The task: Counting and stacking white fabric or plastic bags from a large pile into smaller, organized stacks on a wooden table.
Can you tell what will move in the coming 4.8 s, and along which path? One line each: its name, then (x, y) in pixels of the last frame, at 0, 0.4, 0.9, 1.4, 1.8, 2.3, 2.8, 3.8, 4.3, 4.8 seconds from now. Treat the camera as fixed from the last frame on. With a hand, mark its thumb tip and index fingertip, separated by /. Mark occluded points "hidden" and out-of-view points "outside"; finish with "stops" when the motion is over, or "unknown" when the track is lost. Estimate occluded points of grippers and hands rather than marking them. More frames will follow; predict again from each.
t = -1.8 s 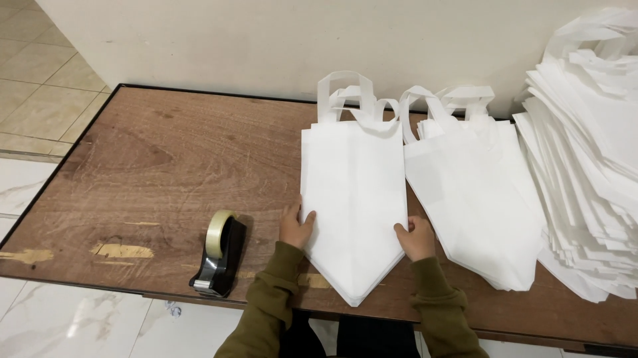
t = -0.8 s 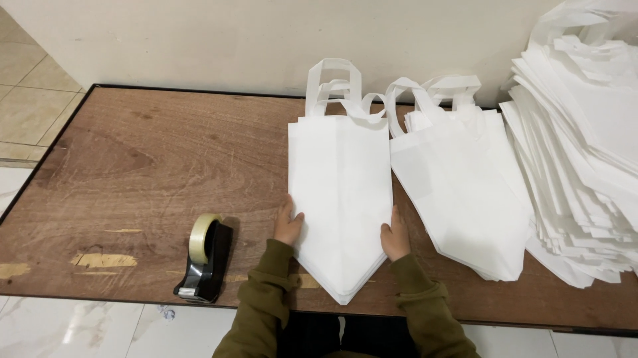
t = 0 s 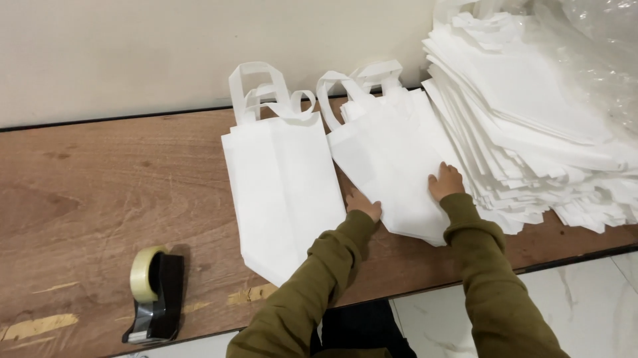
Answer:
white fabric tote bag: (395, 167) (403, 172) (407, 145) (294, 189) (284, 202) (289, 206) (291, 210) (283, 192) stops
left hand: (378, 201)/(352, 190) (387, 193)/(364, 177) (368, 161)/(357, 138) (246, 196)/(228, 175) (247, 207)/(227, 192) (262, 181)/(243, 171) (262, 195)/(243, 177) (397, 181)/(369, 173) (382, 192)/(367, 174) (386, 158)/(367, 152)
right hand: (431, 176)/(444, 165) (440, 190)/(463, 182) (451, 173)/(461, 170) (343, 193)/(353, 189) (330, 201)/(334, 176) (313, 184)/(313, 170) (317, 187)/(319, 170) (443, 188)/(463, 185) (441, 196)/(460, 189) (465, 176)/(469, 169)

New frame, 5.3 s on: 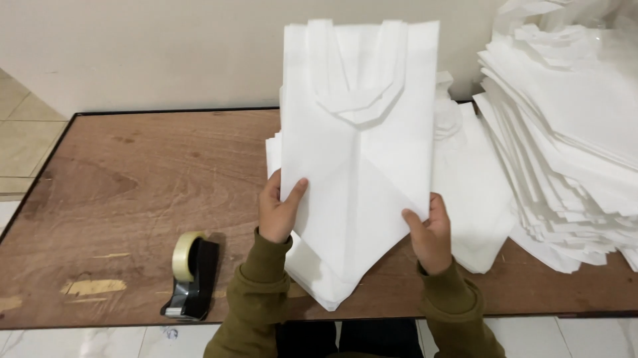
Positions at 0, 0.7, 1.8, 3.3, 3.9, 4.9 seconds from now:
white fabric tote bag: (357, 149) (319, 205) (321, 199) (321, 199) hidden hidden
white fabric tote bag: (465, 184) (465, 184) (465, 184) (470, 178) (381, 125) (314, 205)
left hand: (304, 178)/(298, 165) (293, 229)/(268, 206) (315, 178)/(314, 166) (414, 156)/(420, 154) (315, 158)/(297, 124) (284, 195)/(275, 191)
right hand: (406, 210)/(413, 200) (358, 221)/(374, 203) (454, 199)/(458, 194) (497, 204)/(518, 191) (474, 122)/(488, 132) (360, 186)/(365, 172)

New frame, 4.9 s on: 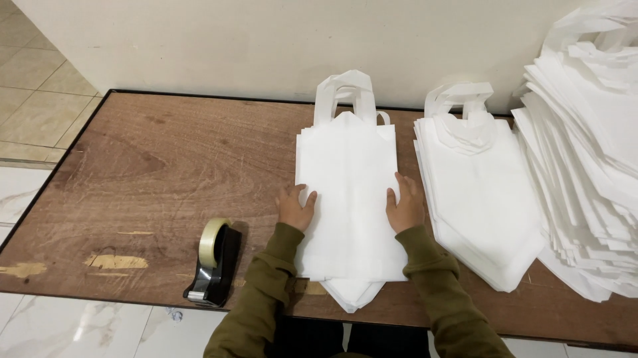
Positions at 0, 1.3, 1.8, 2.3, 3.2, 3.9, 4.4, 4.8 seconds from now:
white fabric tote bag: (349, 204) (358, 194) (358, 194) (358, 194) hidden hidden hidden hidden
white fabric tote bag: (480, 191) (479, 189) (495, 202) (524, 162) (346, 200) (347, 198) (348, 196) (343, 189)
left hand: (314, 190)/(303, 186) (431, 228)/(449, 214) (466, 195)/(471, 191) (436, 127)/(438, 113) (297, 204)/(292, 198) (314, 210)/(294, 192) (315, 211)/(294, 193) (395, 185)/(405, 177)
right hand: (391, 189)/(397, 175) (517, 248)/(508, 230) (544, 243)/(557, 231) (569, 217)/(583, 216) (391, 196)/(399, 195) (383, 209)/(400, 191) (388, 205)/(405, 188) (504, 207)/(514, 202)

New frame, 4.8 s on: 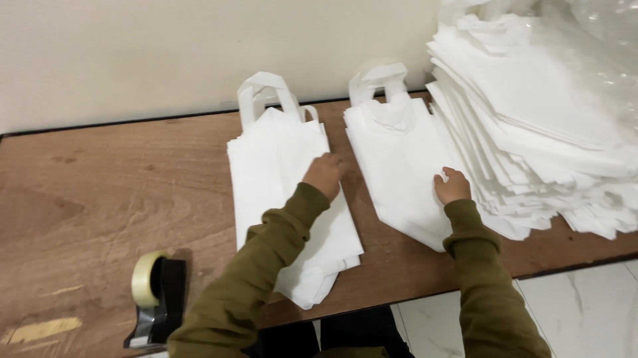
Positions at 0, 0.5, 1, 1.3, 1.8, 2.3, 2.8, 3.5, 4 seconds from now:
white fabric tote bag: (405, 166) (410, 165) (422, 170) (422, 196) (357, 210) (257, 180) (257, 224) (275, 212) (278, 211)
left hand: (336, 176)/(345, 167) (372, 211)/(382, 205) (393, 191)/(401, 186) (365, 201)/(372, 172) (271, 145)/(273, 130) (223, 189)/(217, 190) (245, 229)/(223, 218) (261, 216)/(239, 203) (261, 219)/(240, 205)
right hand: (438, 176)/(446, 170) (449, 205)/(463, 192) (466, 210)/(476, 192) (473, 205)/(479, 201) (441, 151)/(452, 141) (331, 138)/(339, 129) (324, 192)/(339, 183) (328, 196)/(340, 173) (332, 197)/(341, 172)

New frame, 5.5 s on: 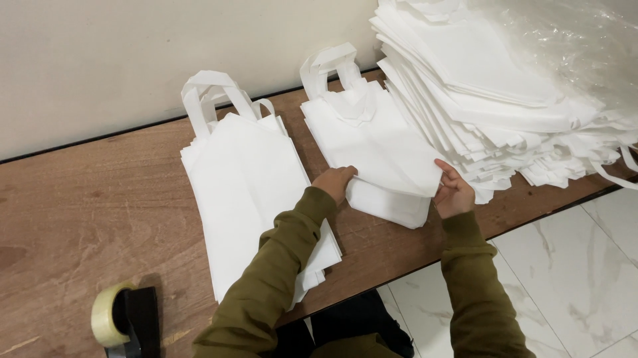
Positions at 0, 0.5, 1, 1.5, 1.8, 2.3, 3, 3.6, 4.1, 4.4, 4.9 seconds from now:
white fabric tote bag: (379, 151) (378, 164) (376, 168) (273, 182) (219, 170) (222, 196) (229, 217) (229, 218) (233, 203) stops
left hand: (344, 186)/(355, 177) (339, 180)/(347, 179) (321, 160)/(318, 137) (183, 169)/(194, 153) (196, 214)/(195, 204) (202, 213)/(188, 197) (217, 235)/(187, 218) (222, 234)/(201, 217) (337, 179)/(342, 175) (350, 197)/(351, 191) (354, 179)/(361, 170)
right hand: (445, 185)/(438, 161) (426, 185)/(431, 166) (433, 156)/(439, 151) (404, 133)/(389, 119) (307, 140)/(312, 126) (305, 194)/(309, 169) (304, 212)/(308, 201) (311, 197)/(311, 181) (411, 173)/(418, 167) (414, 186)/(431, 176) (441, 174)/(437, 165)

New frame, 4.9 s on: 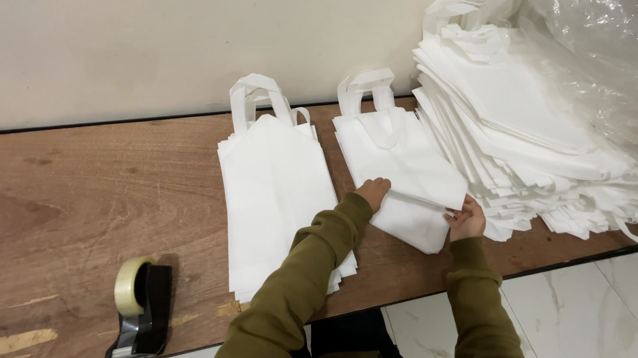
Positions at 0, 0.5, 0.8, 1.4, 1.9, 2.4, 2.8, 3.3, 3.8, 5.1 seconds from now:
white fabric tote bag: (401, 169) (400, 193) (410, 195) (358, 157) (253, 181) (266, 215) (266, 212) (273, 207) (273, 209) (269, 212)
left hand: (377, 198)/(386, 189) (380, 194)/(383, 193) (357, 232)/(371, 166) (261, 129)/(274, 120) (223, 195)/(215, 187) (238, 214)/(214, 209) (242, 227)/(219, 210) (248, 227)/(227, 207) (248, 229)/(228, 208) (242, 221)/(226, 206)
right hand: (465, 205)/(462, 196) (438, 206)/(448, 205) (452, 197)/(469, 187) (434, 127)/(456, 129) (318, 179)/(333, 155) (328, 209)/(329, 193) (331, 209)/(333, 184) (331, 214)/(335, 185) stops

